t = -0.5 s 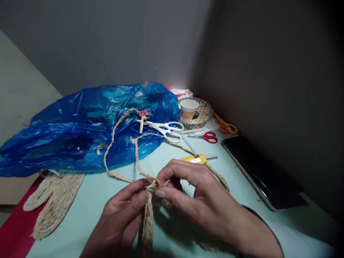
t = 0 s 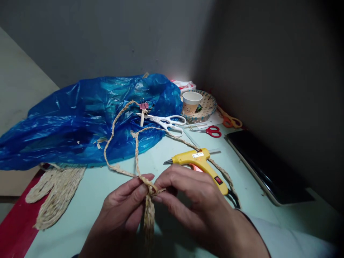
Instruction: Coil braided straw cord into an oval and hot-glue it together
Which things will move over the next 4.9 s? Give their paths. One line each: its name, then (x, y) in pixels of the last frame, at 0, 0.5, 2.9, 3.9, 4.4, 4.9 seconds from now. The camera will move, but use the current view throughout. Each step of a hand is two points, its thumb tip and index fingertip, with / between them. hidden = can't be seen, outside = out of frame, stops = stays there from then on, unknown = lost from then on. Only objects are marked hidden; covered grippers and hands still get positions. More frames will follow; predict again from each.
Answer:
white-handled scissors: (166, 123) (166, 123) (165, 120) (186, 131) (195, 166) (174, 188)
oval coil of braided straw: (149, 215) (175, 211) (132, 190) (121, 204) (116, 205) (115, 218)
long braided straw cord: (137, 138) (138, 139) (128, 131) (112, 135) (107, 133) (107, 133)
left hand: (157, 182)/(152, 177) (160, 183)/(159, 180) (117, 172)/(109, 165) (102, 169)/(106, 168) (90, 168)/(93, 165) (104, 176)/(110, 178)
right hand: (155, 193)/(151, 197) (158, 184)/(156, 189) (183, 135)/(182, 127) (198, 135)/(192, 131) (216, 182)/(200, 154) (205, 218)/(185, 170)

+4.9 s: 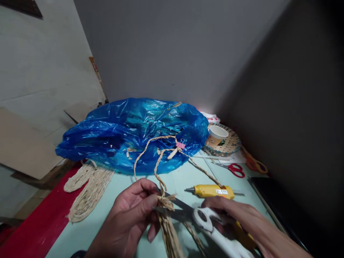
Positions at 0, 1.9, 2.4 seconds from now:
white-handled scissors: (207, 221) (199, 227) (201, 231)
oval coil of braided straw: (169, 234) (177, 239) (180, 249)
left hand: (165, 192)/(156, 193) (173, 208)/(160, 205) (180, 212)/(166, 208)
right hand: outside/(212, 205) outside/(197, 220) (212, 248)/(203, 233)

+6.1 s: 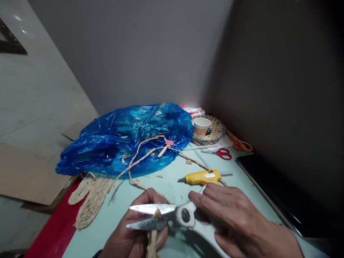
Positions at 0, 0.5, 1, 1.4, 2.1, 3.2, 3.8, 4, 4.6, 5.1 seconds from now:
white-handled scissors: (187, 216) (186, 213) (189, 213) (207, 160) (203, 153) (210, 154) stops
oval coil of braided straw: (153, 242) (147, 245) (148, 244) (159, 241) (174, 234) (175, 217) (176, 209) (175, 210) (178, 218) (186, 186)
left hand: (160, 206)/(156, 210) (155, 203)/(150, 205) (163, 211)/(153, 207) (157, 204)/(153, 197) (157, 200)/(162, 210) (160, 186)/(166, 197) (165, 204)/(170, 201) (166, 205)/(167, 205) (170, 207)/(173, 191) (156, 189)/(158, 194)
right hand: (216, 221)/(196, 215) (219, 225)/(191, 207) (217, 212)/(195, 205) (224, 175)/(211, 164) (212, 164)/(205, 159) (183, 222)/(172, 222) (185, 220)/(174, 208) (185, 223)/(173, 209) (188, 220)/(173, 230) (192, 194)/(183, 185)

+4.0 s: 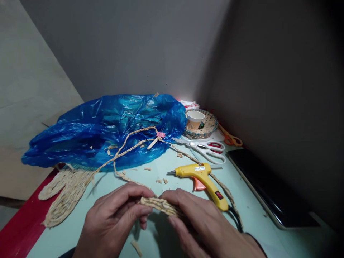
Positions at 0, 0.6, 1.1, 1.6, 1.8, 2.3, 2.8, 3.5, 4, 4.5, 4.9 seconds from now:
oval coil of braided straw: (160, 205) (163, 213) (175, 179) (166, 201) (168, 199) (160, 216) (154, 230) (161, 228) stops
long braided straw cord: (140, 143) (140, 143) (141, 144) (140, 143) (138, 143) (124, 149) (131, 152) (154, 175) (149, 169) (154, 156) (174, 178)
left hand: (150, 199)/(152, 199) (154, 202)/(160, 184) (141, 182)/(143, 188) (152, 189)/(151, 197) (153, 190)/(152, 207) (106, 159)/(108, 163) (122, 162)/(123, 171) (159, 194)/(162, 186) (155, 191)/(155, 192) (162, 196)/(178, 190) (171, 176)/(170, 190)
right hand: (170, 218)/(158, 203) (174, 216)/(157, 226) (180, 187)/(172, 177) (175, 211)/(163, 190) (174, 208)/(164, 192) unknown

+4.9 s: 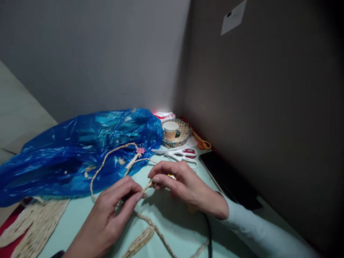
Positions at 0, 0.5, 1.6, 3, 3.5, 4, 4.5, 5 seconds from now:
white-handled scissors: (176, 153) (173, 154) (165, 182) (177, 157) stops
oval coil of braided straw: (139, 242) (139, 242) (139, 242) (139, 242) (139, 242) (139, 242) (131, 239) (117, 220)
long braided straw cord: (142, 192) (130, 183) (108, 173) (117, 178) (113, 191) (150, 161) (148, 166) (142, 180)
left hand: (141, 191)/(142, 204) (125, 182)/(131, 182) (98, 175)/(104, 175) (115, 190)/(115, 192) (112, 203)/(117, 209) (112, 228)/(115, 220) (122, 244)/(123, 244) (116, 215)/(119, 219)
right hand: (154, 172)/(150, 179) (181, 161)/(181, 154) (171, 216)/(163, 174) (185, 162)/(182, 158) (142, 188)/(135, 175) (139, 150)/(135, 156) (149, 169)/(144, 178) (134, 218)/(122, 221)

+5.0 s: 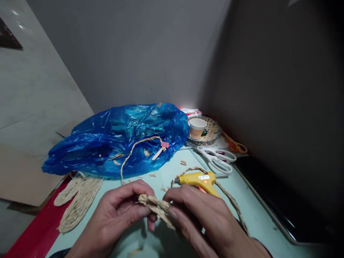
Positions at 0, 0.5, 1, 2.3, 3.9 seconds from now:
oval coil of braided straw: (157, 209) (161, 215) (158, 215) (167, 216) (168, 221)
long braided straw cord: (183, 173) (175, 180) (176, 183) (179, 182) (158, 166)
left hand: (153, 203)/(155, 209) (159, 202)/(151, 190) (152, 204)/(150, 203) (159, 204)/(158, 204) (151, 191)/(147, 186)
right hand: (174, 212)/(163, 212) (172, 211)/(164, 213) (170, 216)/(174, 230) (175, 216)/(186, 235) (201, 181)/(205, 192)

